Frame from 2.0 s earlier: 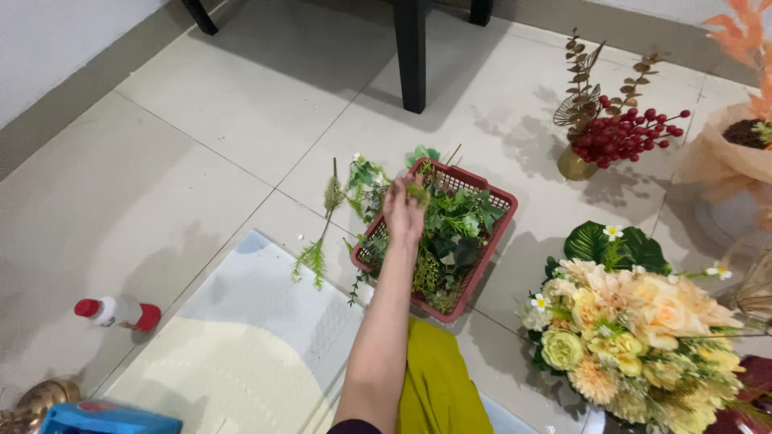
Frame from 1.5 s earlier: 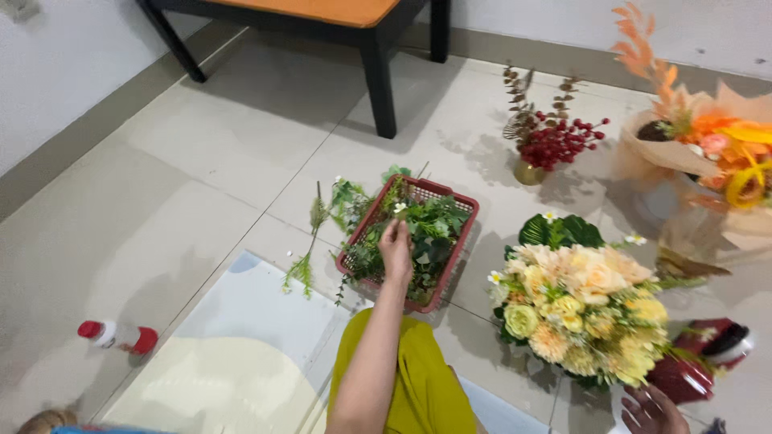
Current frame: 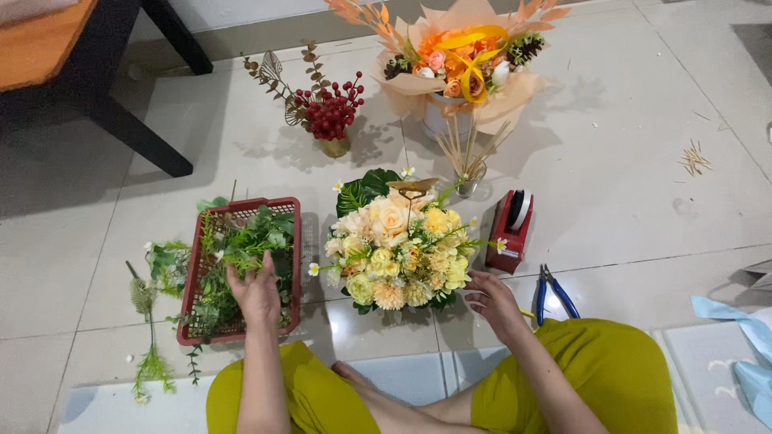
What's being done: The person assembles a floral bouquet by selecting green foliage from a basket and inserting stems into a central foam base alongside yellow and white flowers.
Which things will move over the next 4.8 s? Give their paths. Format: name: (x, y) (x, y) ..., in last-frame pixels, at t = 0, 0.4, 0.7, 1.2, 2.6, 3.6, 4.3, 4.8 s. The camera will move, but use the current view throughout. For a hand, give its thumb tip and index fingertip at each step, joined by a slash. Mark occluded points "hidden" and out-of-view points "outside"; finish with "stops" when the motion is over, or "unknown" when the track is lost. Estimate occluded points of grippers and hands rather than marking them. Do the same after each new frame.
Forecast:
green sprig with small white daisy: (244, 258) (232, 264) (217, 264) (224, 260) (243, 260) (240, 262) (276, 251) (345, 267)
thin wooden skewer: hidden hidden hidden hidden (486, 156) (529, 148) (498, 251) (405, 302)
left hand: (265, 264)/(229, 267) (243, 258)/(238, 263) (237, 254)/(238, 249) (238, 247)/(245, 244) (264, 249)/(263, 241) (251, 252)/(254, 248) (322, 263)/(311, 236) (388, 282)/(382, 263)
right hand: (475, 278)/(470, 272) (502, 250)/(501, 244) (515, 194)/(511, 187) (484, 164)/(483, 153) (492, 155)/(492, 156) (549, 140)/(570, 138) (500, 241)/(509, 221) (406, 306)/(407, 304)

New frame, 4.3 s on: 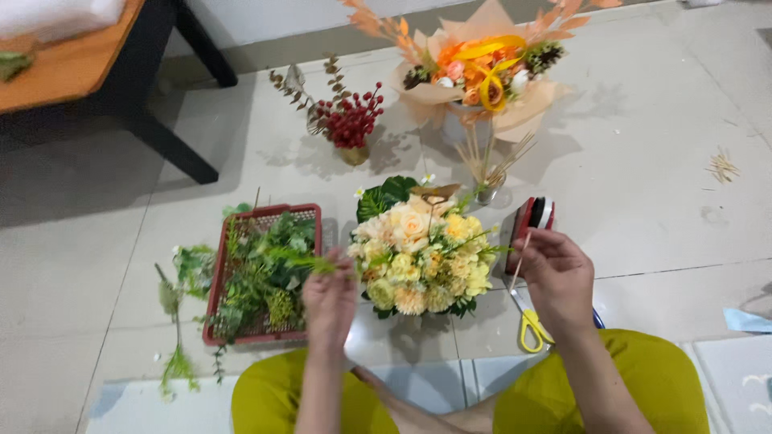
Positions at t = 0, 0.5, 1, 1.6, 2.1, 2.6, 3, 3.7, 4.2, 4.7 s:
green sprig with small white daisy: (299, 259) (366, 276) (371, 280) (376, 285) (378, 282) (393, 289) (400, 286) (233, 234) (286, 222) (318, 226)
thin wooden skewer: (520, 262) (426, 312) (425, 312) (428, 311) (428, 308) (431, 310) (429, 308) (303, 232) (335, 235) hidden
left hand: (344, 271)/(333, 245) (408, 292)/(402, 272) (415, 302)/(411, 272) (418, 302)/(413, 277) (421, 301)/(414, 275) (427, 304)/(423, 291) (426, 305)/(419, 295) (281, 230)/(278, 225) (323, 231)/(323, 225) (350, 239)/(348, 236)
right hand: (522, 252)/(531, 232) (427, 316)/(428, 314) (429, 317)/(428, 316) (430, 317)/(430, 314) (430, 314)/(431, 311) (432, 315)/(433, 314) (430, 315)/(431, 313) (497, 326)/(504, 299) (497, 316)/(505, 297) (495, 317)/(501, 299)

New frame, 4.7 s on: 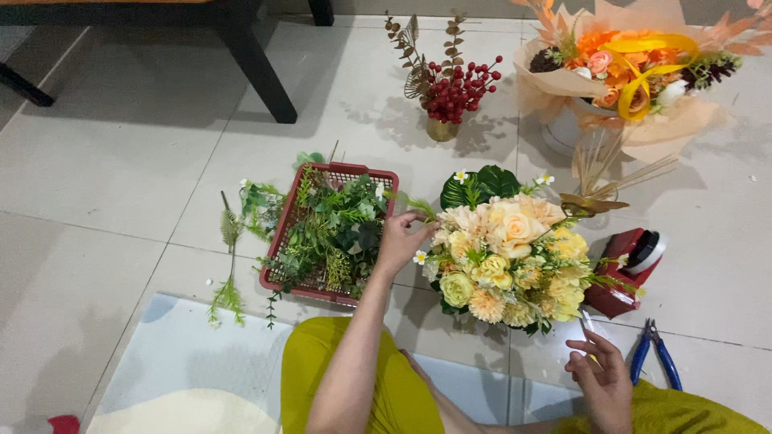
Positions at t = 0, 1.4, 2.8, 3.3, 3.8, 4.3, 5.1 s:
green sprig with small white daisy: (408, 203) (434, 216) (436, 220) (436, 220) (436, 220) (435, 225) (438, 229)
left hand: (439, 225)/(435, 221) (438, 238)/(448, 235) (441, 253)/(453, 236) (442, 251)/(453, 239) (443, 254)/(454, 238) (449, 248)/(454, 239) (428, 238)/(439, 222)
right hand: (576, 353)/(585, 334) (556, 358)/(562, 337) (559, 345)/(569, 330) (570, 334)/(582, 320) (560, 315)/(592, 280) (559, 314)/(581, 277) (553, 317)/(577, 285)

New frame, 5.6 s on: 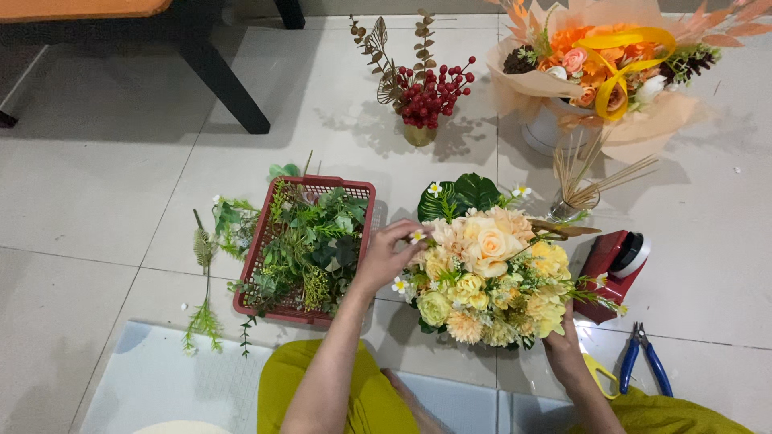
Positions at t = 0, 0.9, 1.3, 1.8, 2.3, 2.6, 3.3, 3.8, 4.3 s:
feathery green foliage sprig: hidden hidden hidden hidden hidden hidden hidden (303, 222) (290, 236)
left hand: (425, 246)/(431, 226) (353, 240)/(389, 241) (347, 252)/(378, 253) (379, 266)/(406, 282) (379, 262)/(382, 260) (277, 281)/(275, 273) (319, 249)/(321, 221) (302, 247)/(305, 237) (308, 253)/(293, 250)
right hand: (538, 327)/(562, 291) (565, 336)/(592, 288) (586, 327)/(595, 300) (546, 335)/(544, 309) (541, 329)/(549, 320) (552, 323)/(550, 316) (562, 320)/(566, 320) (552, 328)/(555, 323) (545, 330)/(553, 300)

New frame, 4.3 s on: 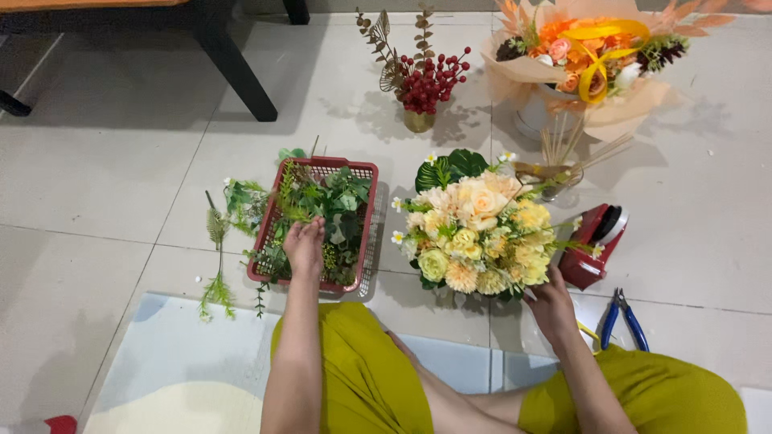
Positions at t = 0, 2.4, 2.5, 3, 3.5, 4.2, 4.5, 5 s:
feathery green foliage sprig: (302, 205) (255, 198) (261, 209) stops
left hand: (317, 222)/(303, 221) (280, 206)/(275, 197) (314, 220)/(317, 221) (327, 240)/(322, 223) (332, 218)/(349, 206) (353, 239)/(353, 231) (330, 230)/(345, 217) (307, 198)/(295, 183)
right hand: (533, 289)/(540, 262) (550, 339)/(552, 326) (545, 326)/(549, 314) (535, 298)/(532, 272) (540, 297)/(533, 284) (530, 298)/(529, 281) (529, 297)/(526, 287) (530, 295)/(535, 293)

